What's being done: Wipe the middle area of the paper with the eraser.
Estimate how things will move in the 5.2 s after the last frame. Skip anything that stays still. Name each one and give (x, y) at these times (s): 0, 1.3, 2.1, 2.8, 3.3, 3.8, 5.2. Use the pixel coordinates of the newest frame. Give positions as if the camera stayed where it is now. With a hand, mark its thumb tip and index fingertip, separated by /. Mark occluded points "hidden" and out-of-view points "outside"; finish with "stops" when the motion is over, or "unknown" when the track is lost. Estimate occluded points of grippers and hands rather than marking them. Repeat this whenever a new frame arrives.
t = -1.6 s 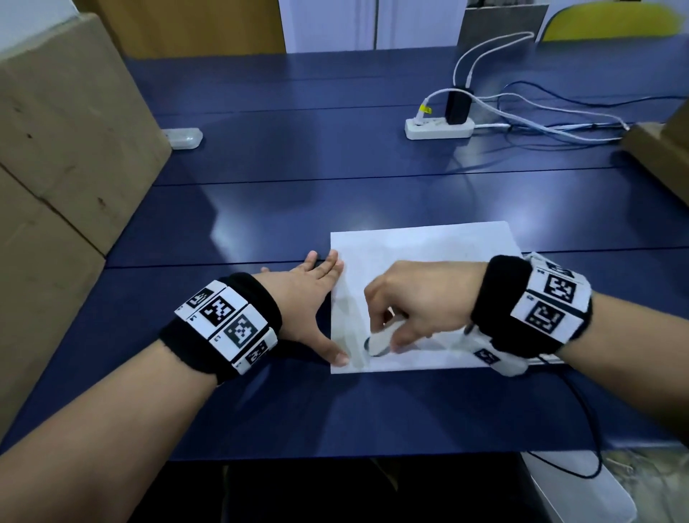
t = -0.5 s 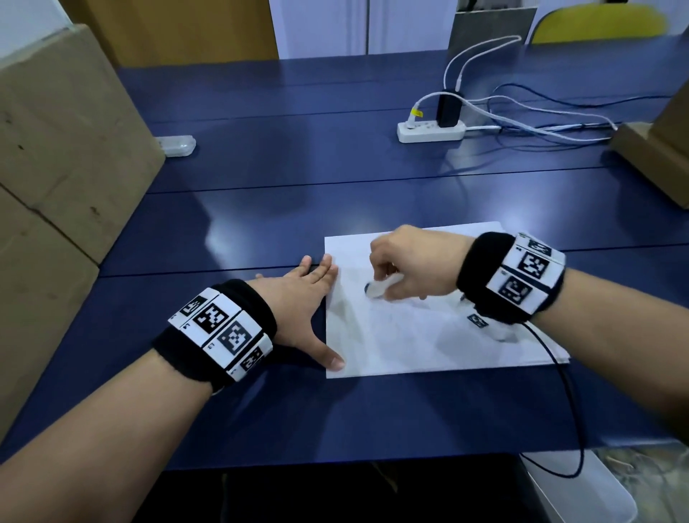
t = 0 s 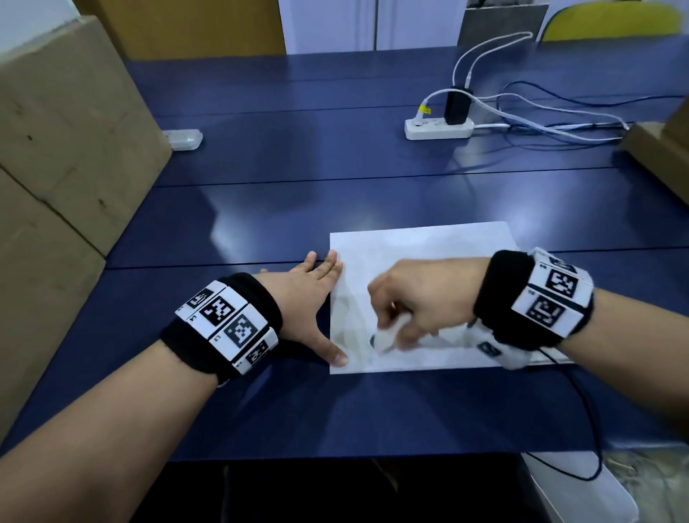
white eraser: (386, 335) (394, 337) (396, 334) (392, 268) (393, 290) (401, 338) (394, 310)
left hand: (342, 368)/(338, 263) (342, 368)/(337, 262) (341, 366)/(344, 263) (344, 368)/(351, 264) (343, 368)/(351, 266) (360, 353)/(348, 279) (350, 360)/(350, 261)
right hand: (398, 345)/(392, 330) (408, 344)/(398, 326) (410, 339)/(397, 322) (396, 278)/(395, 265) (402, 303)/(397, 287) (415, 343)/(401, 326) (403, 317)/(396, 302)

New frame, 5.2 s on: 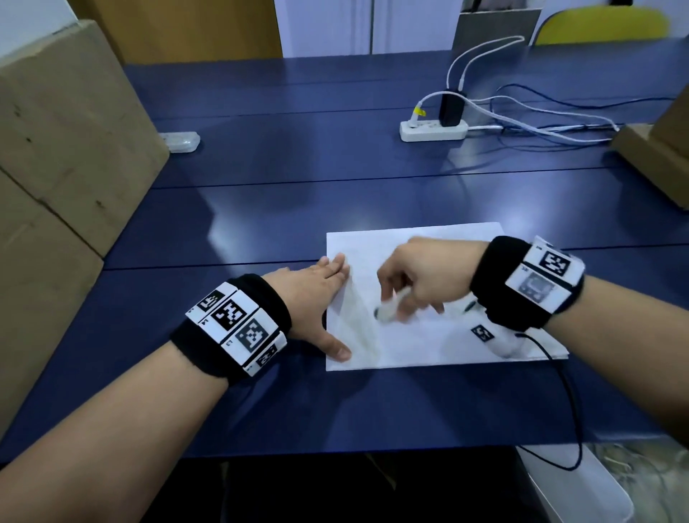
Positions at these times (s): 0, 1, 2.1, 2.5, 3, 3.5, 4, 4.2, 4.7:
white eraser: (390, 307) (399, 277) (396, 296) (396, 301) (397, 265) (400, 290) (411, 333) (405, 272) (402, 289)
left hand: (346, 357)/(346, 260) (345, 358)/(345, 258) (346, 358)/(344, 258) (345, 358)/(345, 258) (346, 359)/(345, 257) (347, 359)/(344, 258) (346, 357)/(344, 257) (347, 361)/(356, 270) (349, 359)/(361, 275)
right hand: (398, 314)/(392, 300) (406, 287)/(405, 275) (404, 304)/(400, 293) (400, 312)/(396, 300) (393, 277)/(402, 267) (398, 295)/(412, 287) (416, 342)/(416, 330) (397, 282)/(408, 273) (399, 298)/(407, 287)

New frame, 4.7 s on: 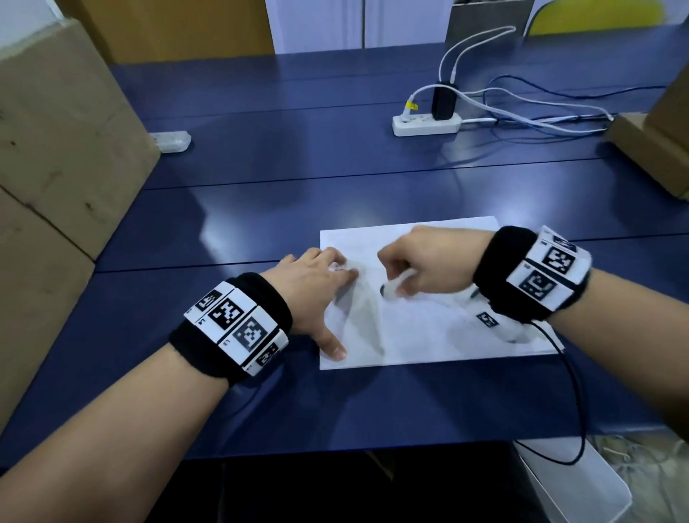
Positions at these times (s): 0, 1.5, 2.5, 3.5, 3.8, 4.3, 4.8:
white eraser: (395, 286) (396, 264) (408, 318) (403, 269) (412, 322) (404, 284) (408, 263)
left hand: (343, 357)/(355, 272) (365, 350)/(352, 281) (359, 359)/(354, 269) stops
right hand: (392, 295)/(400, 283) (393, 272)/(395, 262) (411, 322)/(409, 311) (397, 287)/(407, 274) (417, 328)/(414, 317) (404, 293)/(405, 282) (400, 270)/(410, 260)

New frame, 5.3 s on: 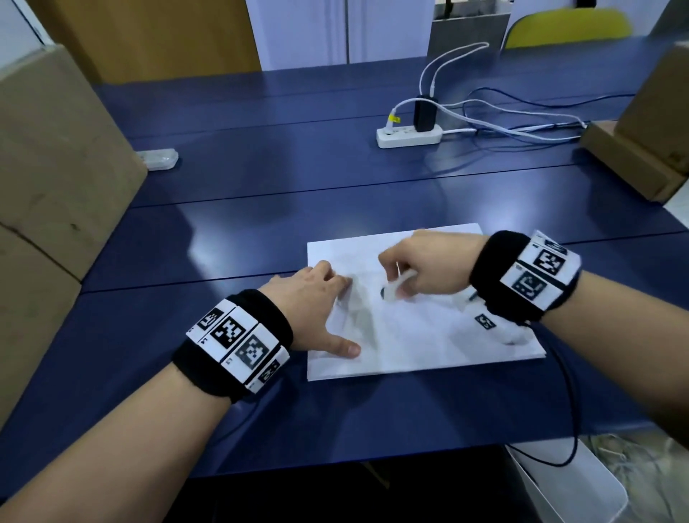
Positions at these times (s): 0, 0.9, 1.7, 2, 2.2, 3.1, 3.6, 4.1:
white eraser: (395, 287) (401, 312) (405, 337) (403, 298) (404, 310) (403, 276) (406, 318) (413, 335)
right hand: (394, 299)/(398, 287) (401, 320)/(405, 308) (411, 343)/(407, 333) (401, 308)/(408, 296) (403, 318)/(406, 307) (400, 281)/(407, 276) (410, 323)/(408, 315) (416, 342)/(412, 333)

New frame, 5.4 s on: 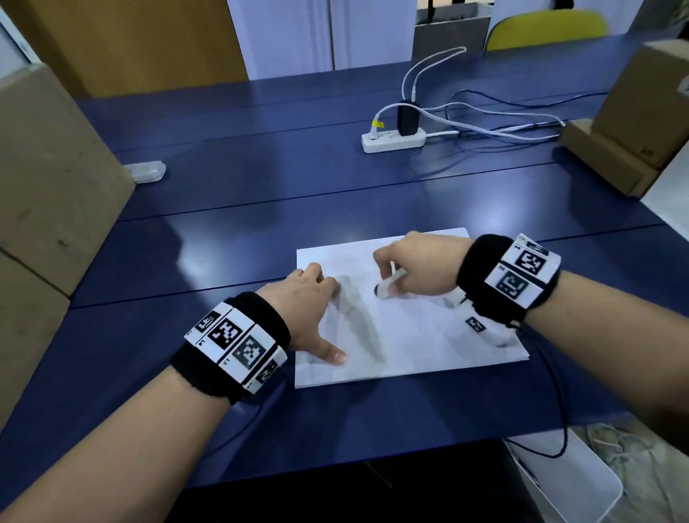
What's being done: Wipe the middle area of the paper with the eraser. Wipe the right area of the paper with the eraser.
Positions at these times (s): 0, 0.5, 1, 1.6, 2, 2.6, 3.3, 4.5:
white eraser: (389, 284) (388, 291) (422, 300) (416, 247) (413, 251) (418, 281) (413, 259) (416, 284)
left hand: (347, 363)/(333, 295) (347, 364)/(333, 295) (357, 346)/(336, 289) (401, 304)/(380, 257) (401, 306)/(381, 256) (401, 307)/(379, 259) stops
right hand: (385, 296)/(391, 287) (384, 302)/(390, 289) (421, 308)/(414, 297) (415, 250)/(414, 245) (417, 251)/(412, 252) (422, 280)/(418, 280) (418, 259)/(411, 261) (419, 289)/(411, 287)

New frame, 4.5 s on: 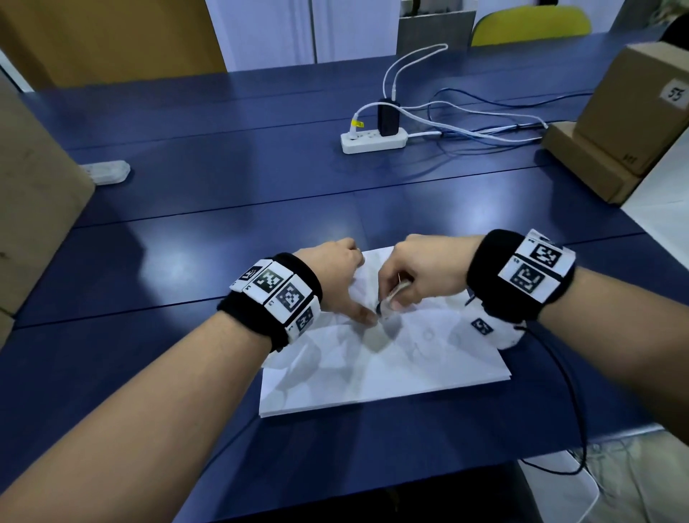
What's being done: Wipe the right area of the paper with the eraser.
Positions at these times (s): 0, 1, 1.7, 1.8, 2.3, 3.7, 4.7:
white eraser: (392, 299) (397, 254) (397, 266) (400, 252) (404, 284) (404, 251) (409, 285)
right hand: (395, 304)/(387, 302) (392, 261)/(393, 258) (397, 271)/(394, 268) (396, 258)/(397, 254) (404, 289)/(402, 284) (398, 260)/(404, 253) (410, 291)/(408, 285)

